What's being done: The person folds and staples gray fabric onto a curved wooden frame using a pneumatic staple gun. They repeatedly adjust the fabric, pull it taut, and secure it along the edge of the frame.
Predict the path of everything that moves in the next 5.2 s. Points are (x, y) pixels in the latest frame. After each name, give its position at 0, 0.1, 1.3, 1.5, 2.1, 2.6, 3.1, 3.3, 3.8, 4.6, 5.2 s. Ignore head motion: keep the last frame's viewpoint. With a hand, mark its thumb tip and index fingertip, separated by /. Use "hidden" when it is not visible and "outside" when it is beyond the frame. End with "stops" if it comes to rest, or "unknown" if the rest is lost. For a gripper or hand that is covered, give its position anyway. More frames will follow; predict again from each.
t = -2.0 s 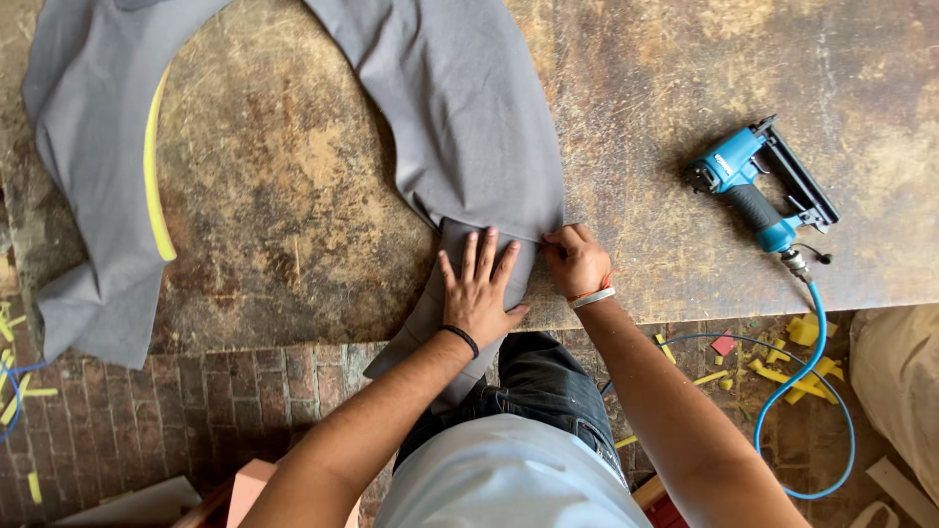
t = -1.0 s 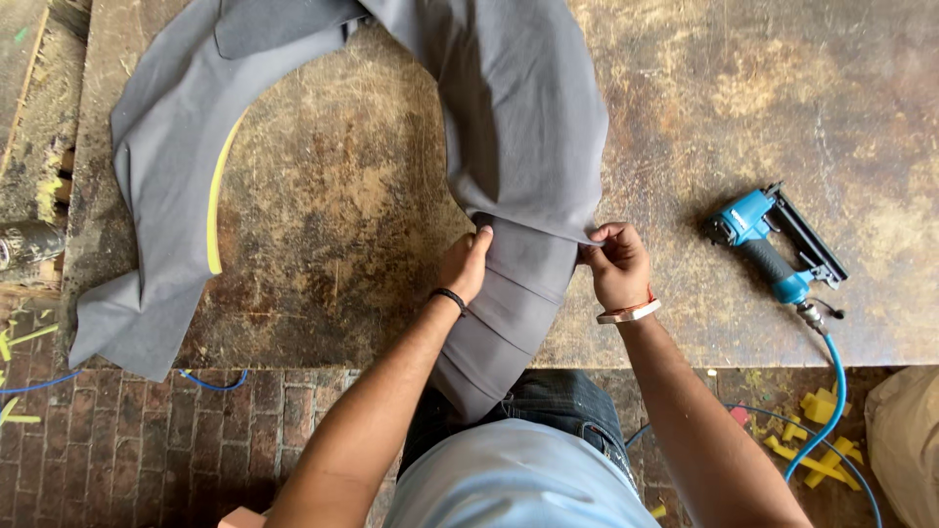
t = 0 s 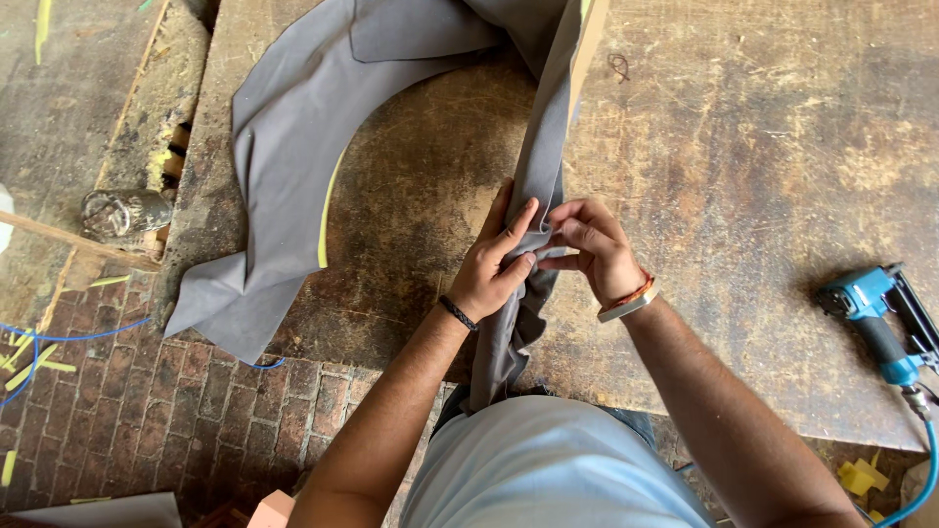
curved padded wooden frame with gray fabric: (543, 161) (537, 157) (536, 163) (536, 168) (520, 144) (525, 151) (642, 199) (644, 213) (640, 242) (646, 265) (644, 263)
blue pneumatic staple gun: (885, 318) (885, 318) (904, 328) (891, 314) (605, 235) (600, 228) (822, 305) (844, 330) stops
left hand: (534, 255)/(535, 200) (527, 253)/(523, 198) (514, 227)/(474, 175) (519, 236)/(479, 186) (498, 215)/(467, 163) (512, 231)/(470, 178) (642, 324)/(626, 248) (635, 329)/(630, 267) (572, 269)/(575, 224) (599, 278)/(599, 267) (572, 249)/(562, 215)
right hand: (568, 222)/(557, 215) (525, 217)/(520, 232) (792, 298)/(877, 287) (814, 325)/(915, 295) (574, 253)/(570, 232) (571, 252)/(571, 230) (765, 321)/(798, 279) (717, 337)/(731, 309) (578, 336)/(617, 287) (613, 326)/(635, 306) (599, 304)/(601, 296)

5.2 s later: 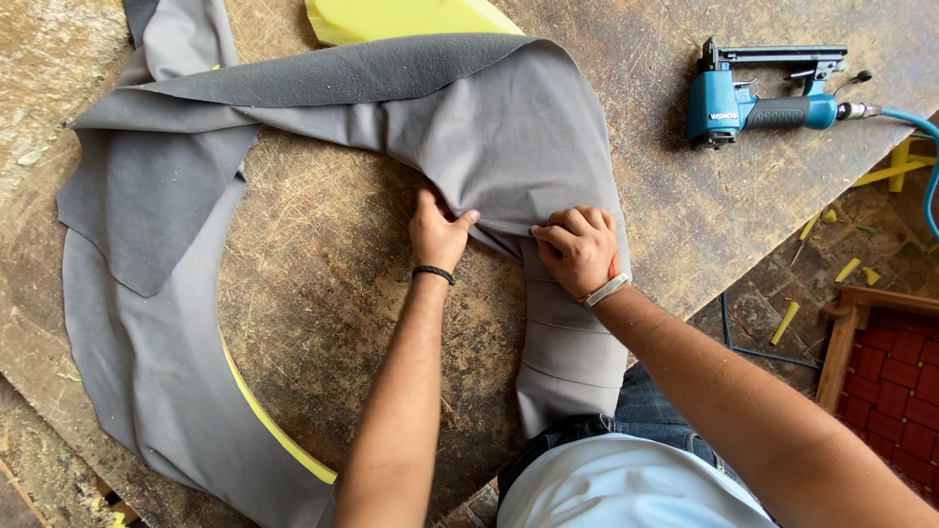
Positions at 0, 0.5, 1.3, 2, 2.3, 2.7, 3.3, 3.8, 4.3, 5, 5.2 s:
curved padded wooden frame with gray fabric: (540, 161) (537, 162) (526, 153) (507, 124) (522, 99) (532, 99) (590, 85) (610, 78) (624, 48) (610, 76) (549, 102)
blue pneumatic staple gun: (759, 95) (759, 95) (759, 95) (759, 95) (759, 95) (759, 95) (759, 95) (737, 60) (762, 105) (804, 72) (766, 51)
left hand: (474, 207)/(437, 189) (505, 232)/(505, 227) (500, 241)/(504, 227) (496, 204)/(517, 206) (523, 157)/(514, 158) (516, 145)/(514, 152) (568, 138)/(567, 168) (586, 129)/(579, 167) (608, 126)/(600, 166) (576, 122)/(571, 165) (521, 134)/(531, 156)
right hand: (541, 238)/(536, 233) (536, 239)/(534, 233) (532, 276)/(516, 229) (542, 251)/(520, 198) (588, 225)/(560, 170) (608, 209)/(578, 170) (618, 152)/(596, 130) (714, 120)/(703, 49) (737, 140)/(762, 129) (784, 115)/(809, 98) (763, 96)/(758, 43)

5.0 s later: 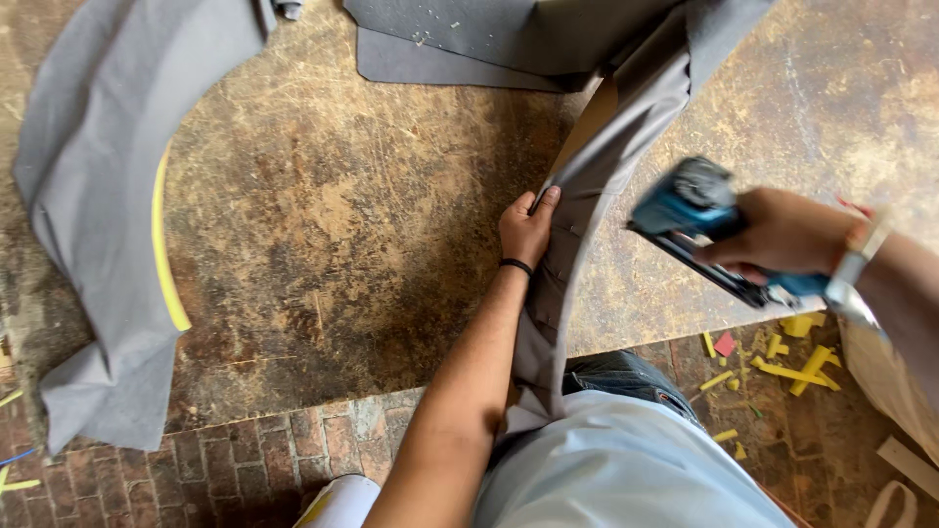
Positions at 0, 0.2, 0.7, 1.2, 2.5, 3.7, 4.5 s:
curved padded wooden frame with gray fabric: (602, 164) (549, 157) (509, 189) (502, 233) (550, 205) (542, 219) (532, 223)
blue pneumatic staple gun: (712, 232) (712, 213) stops
left hand: (558, 184)/(539, 215) (513, 168)/(513, 191) (470, 203)/(472, 215) (465, 300)/(464, 311) outside (392, 21)/(394, 17) (468, 183)/(475, 183)
right hand: (696, 263)/(720, 261) (703, 249)/(722, 209) (621, 227)/(625, 203) (501, 142)/(486, 94) (568, 77)/(580, 43) (591, 60)/(575, 76) (582, 200)/(593, 196)

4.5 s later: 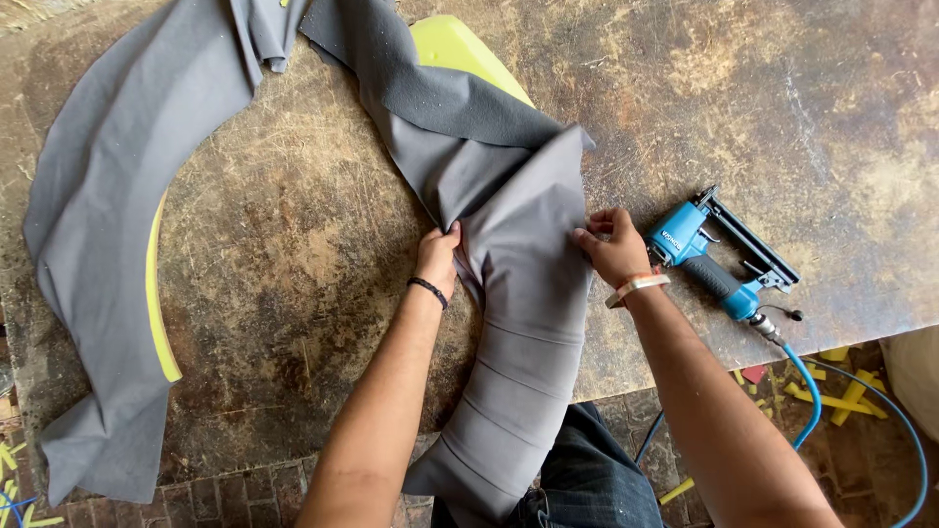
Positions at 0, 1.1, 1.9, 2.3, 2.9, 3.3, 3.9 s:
curved padded wooden frame with gray fabric: (528, 257) (528, 244) (524, 235) (523, 233) (528, 225) (435, 209) (298, 236)
left hand: (460, 219)/(469, 218) (511, 259)/(509, 255) (489, 263)/(485, 260) (508, 302)/(482, 269) (486, 297)/(485, 320) (426, 271)/(378, 235) (321, 291)/(256, 238)
right hand: (579, 231)/(592, 226) (585, 283)/(607, 215) (590, 280)/(587, 267) (586, 280)/(582, 265) (585, 266)/(585, 255) (479, 242)/(477, 232) (271, 251)/(303, 258)

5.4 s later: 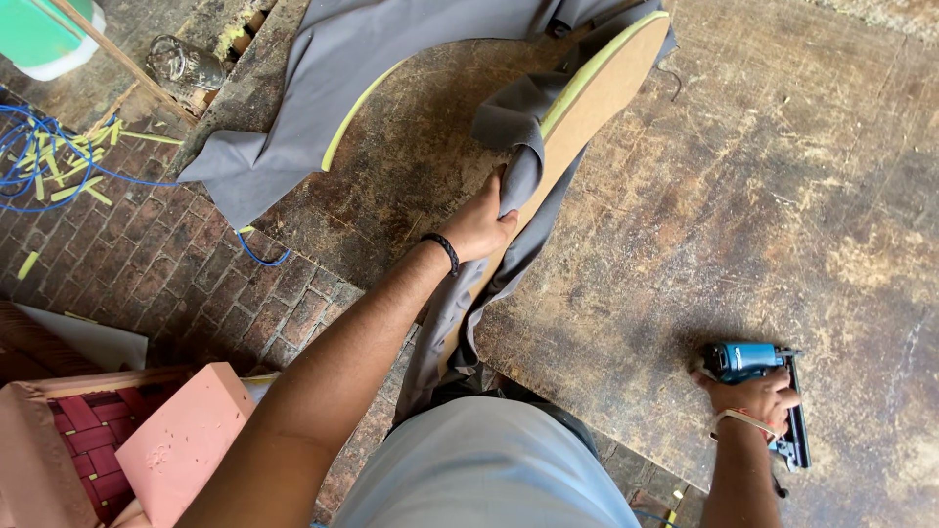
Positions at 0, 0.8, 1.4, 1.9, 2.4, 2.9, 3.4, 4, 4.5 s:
curved padded wooden frame with gray fabric: (528, 198) (527, 189) (529, 190) (482, 165) (458, 226) (482, 232) (487, 236) (508, 231) (515, 222)
blue pneumatic staple gun: (756, 381) (575, 244) (646, 246) (694, 350) stops
left hand: (513, 215)/(496, 168) (512, 228)/(495, 162) (513, 235)/(497, 169) (450, 217)/(455, 164) (458, 288)/(461, 242) (485, 307)/(490, 269) (481, 317)/(487, 268) (486, 299)/(482, 251) (487, 300)/(481, 251)
right hand: (695, 376)/(789, 374) (560, 259)/(576, 224) (622, 270)/(646, 260) (580, 261)/(590, 238) (476, 251)/(499, 234) (517, 254)/(562, 222) (489, 225)/(497, 189) (590, 201)/(601, 200) (580, 135)/(606, 153)

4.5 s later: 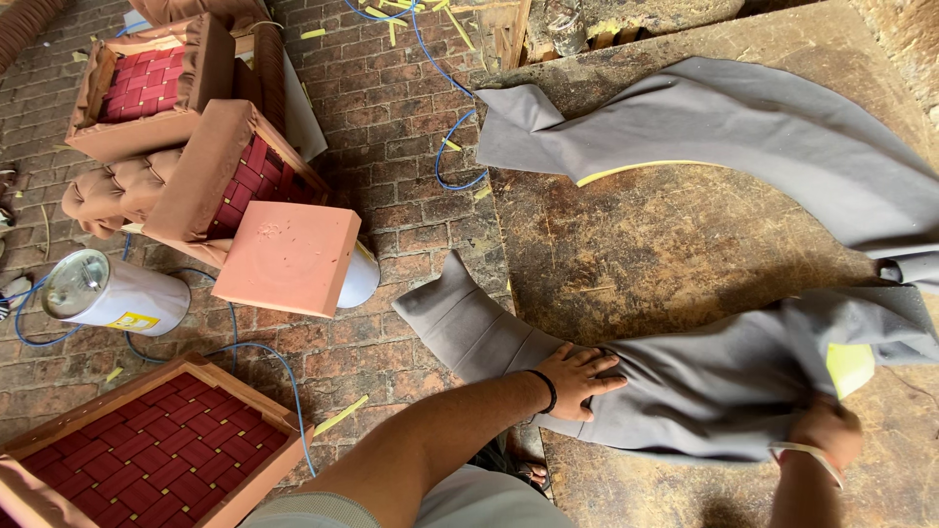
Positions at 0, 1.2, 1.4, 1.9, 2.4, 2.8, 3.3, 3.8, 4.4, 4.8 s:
curved padded wooden frame with gray fabric: (675, 389) (668, 415) (696, 441) (665, 497) (662, 499) (656, 492) (650, 498) (672, 477) (680, 424) (712, 445)
left hand: (590, 420)/(626, 381) (568, 424)/(572, 367) (600, 450)/(589, 416) (552, 510)/(568, 483) (621, 455)/(612, 439) (599, 473)/(626, 420) (583, 461)/(597, 417) (632, 435)/(633, 439) (638, 387)/(632, 389) (663, 431)/(678, 429)
right hand: (814, 391)/(818, 428) (604, 425)/(625, 414) (635, 459)/(651, 450) (621, 509)/(627, 508) (608, 503)/(615, 502) (599, 506)/(607, 500) outside outside (618, 464)/(664, 451) (641, 473)/(688, 464)

